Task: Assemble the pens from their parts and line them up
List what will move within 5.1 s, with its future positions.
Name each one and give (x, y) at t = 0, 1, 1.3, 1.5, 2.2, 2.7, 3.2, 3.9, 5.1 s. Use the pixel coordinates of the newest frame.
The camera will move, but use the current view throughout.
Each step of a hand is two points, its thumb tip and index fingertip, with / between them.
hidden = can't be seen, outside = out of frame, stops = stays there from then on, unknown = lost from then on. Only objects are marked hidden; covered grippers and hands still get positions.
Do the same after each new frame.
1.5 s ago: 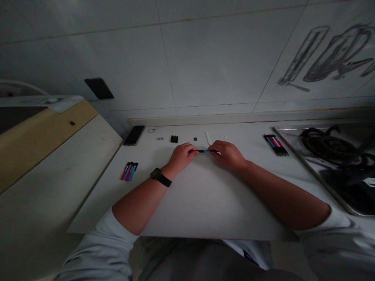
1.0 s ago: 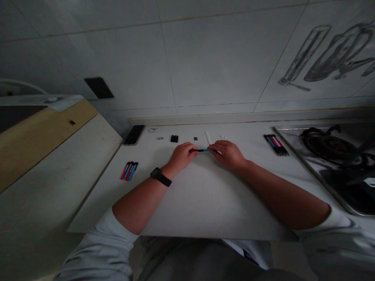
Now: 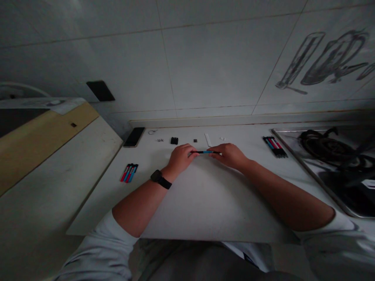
blue pen with black grip: (206, 152) (227, 142) (227, 142) (227, 142) (259, 120) (268, 129) (266, 146) stops
right hand: (211, 154)/(207, 152) (228, 130)/(229, 126) (229, 130)/(230, 126) (229, 130)/(229, 126) (264, 107)/(267, 101) (261, 133)/(262, 131) (262, 139)/(262, 138) (263, 141)/(262, 139) (207, 154)/(209, 160)

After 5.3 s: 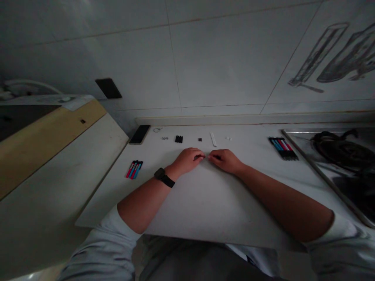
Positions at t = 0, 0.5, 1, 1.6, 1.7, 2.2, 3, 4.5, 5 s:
blue pen barrel: (138, 170) (138, 170) (138, 170) (146, 169) (156, 167) (202, 162) (200, 156) (189, 149) (191, 149)
left hand: (203, 158)/(205, 160) (174, 134)/(173, 139) (141, 163)/(135, 163) (150, 166)/(145, 167) (160, 165)/(156, 166) (201, 165)/(201, 164) (201, 158)/(200, 155) (189, 147)/(191, 149) (192, 149)/(193, 151)
right hand: (209, 159)/(211, 163) (208, 160)/(210, 163) (209, 161)/(209, 163) (208, 161)/(208, 163) (208, 161)/(208, 163) (206, 165)/(204, 162) (206, 162)/(204, 162) (233, 143)/(231, 144) (233, 146)/(230, 147)

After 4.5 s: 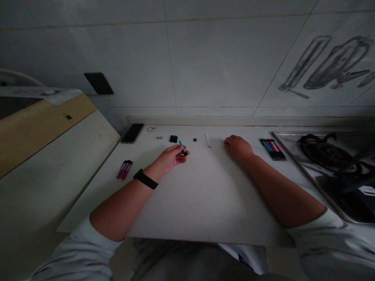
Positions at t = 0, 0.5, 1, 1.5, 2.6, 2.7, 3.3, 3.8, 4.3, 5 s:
blue pen barrel: (183, 148) (186, 149) (195, 157) (197, 159) (217, 147) (219, 152) (220, 157) hidden hidden hidden
small white clicker piece: hidden (224, 145) (205, 151) (203, 154) hidden hidden hidden hidden hidden hidden
left hand: (184, 147)/(185, 149) (187, 149)/(188, 151) (195, 162)/(196, 159) (196, 165)/(196, 162) (189, 155)/(192, 154) (188, 154)/(190, 153) (164, 141)/(164, 135) (160, 141)/(162, 135) (161, 141)/(163, 138) (163, 143)/(164, 143)
right hand: (227, 143)/(225, 145) (226, 146)/(224, 148) (208, 150)/(208, 147) (202, 155)/(203, 154) (213, 150)/(210, 148) (217, 153)/(213, 152) (219, 160)/(217, 158) (208, 151)/(207, 150) (187, 143)/(182, 138) (178, 144)/(177, 144)

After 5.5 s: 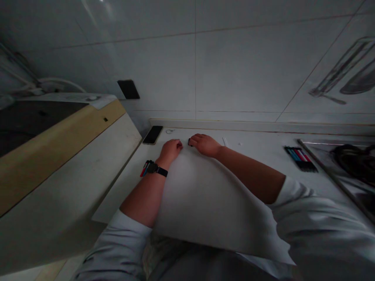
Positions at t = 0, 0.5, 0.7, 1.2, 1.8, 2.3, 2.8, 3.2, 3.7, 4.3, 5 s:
black pen grip section: (191, 143) (225, 150) (228, 152) (224, 152) (223, 154) (222, 155) (221, 155) (222, 155) (222, 155) (220, 158) (208, 147)
silver pen tip: hidden (200, 147) (215, 149) (214, 152) (216, 155) (216, 154) (216, 155) (216, 155) (216, 155) hidden hidden
left hand: (182, 147)/(182, 147) (200, 148)/(200, 147) (214, 151)/(212, 148) (213, 152)/(212, 152) (216, 154)/(214, 157) (216, 156)/(215, 156) (216, 156)/(215, 156) (216, 156)/(215, 156) (215, 156)/(214, 157) (218, 160)/(219, 157) (208, 150)/(208, 149)
right hand: (194, 145)/(191, 145) (225, 153)/(220, 152) (230, 154)/(225, 151) (225, 155)/(225, 153) (225, 157)/(223, 155) (225, 157)/(224, 155) (226, 157)/(225, 156) (225, 158)/(224, 156) (225, 158)/(223, 157) (223, 159)/(222, 158) (220, 146)/(214, 143)

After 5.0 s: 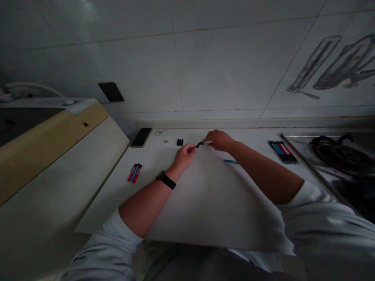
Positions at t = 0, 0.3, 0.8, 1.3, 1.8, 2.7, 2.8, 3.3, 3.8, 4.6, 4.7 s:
black pen grip section: (197, 146) (194, 146) (196, 147) (204, 154) stops
white ink refill: hidden hidden hidden hidden hidden hidden hidden (215, 144) (218, 144) (221, 146) (223, 147)
small pen spring: hidden (205, 143) (207, 142) (212, 151) (211, 153) hidden hidden hidden hidden hidden hidden
left hand: (196, 149)/(196, 149) (195, 148)/(195, 147) (197, 150)/(197, 149) (204, 157)/(204, 155) stops
right hand: (209, 145)/(203, 142) (209, 143)/(204, 143) (210, 144)/(208, 145) (214, 152)/(214, 153) (214, 153)/(212, 154) (226, 141)/(223, 140) (225, 145)/(221, 143) (219, 151)/(216, 150) (222, 151)/(221, 152) (223, 152)/(222, 153) (225, 152)/(224, 153)

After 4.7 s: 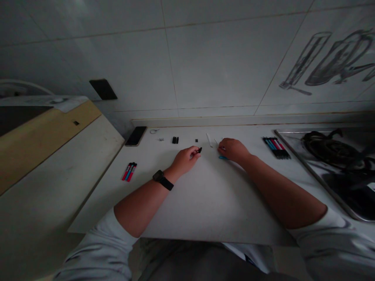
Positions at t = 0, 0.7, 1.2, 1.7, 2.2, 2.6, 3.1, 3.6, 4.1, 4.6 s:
blue pen barrel: (225, 158) (225, 158) (225, 158) (225, 158) (225, 158) (225, 158) (225, 158) (225, 158) (225, 158) (222, 148)
white ink refill: (218, 144) (229, 145) (228, 150) (226, 146) (216, 139) (214, 140) (210, 145) (208, 147) (205, 146) (205, 146)
right hand: (220, 149)/(220, 150) (236, 150)/(232, 149) (234, 152)/(230, 150) (230, 149)/(227, 148) (212, 141)/(215, 141) (211, 144)/(213, 144) (207, 148)/(206, 147) (210, 145)/(212, 147) (220, 151)/(220, 149) (218, 152)/(217, 150)

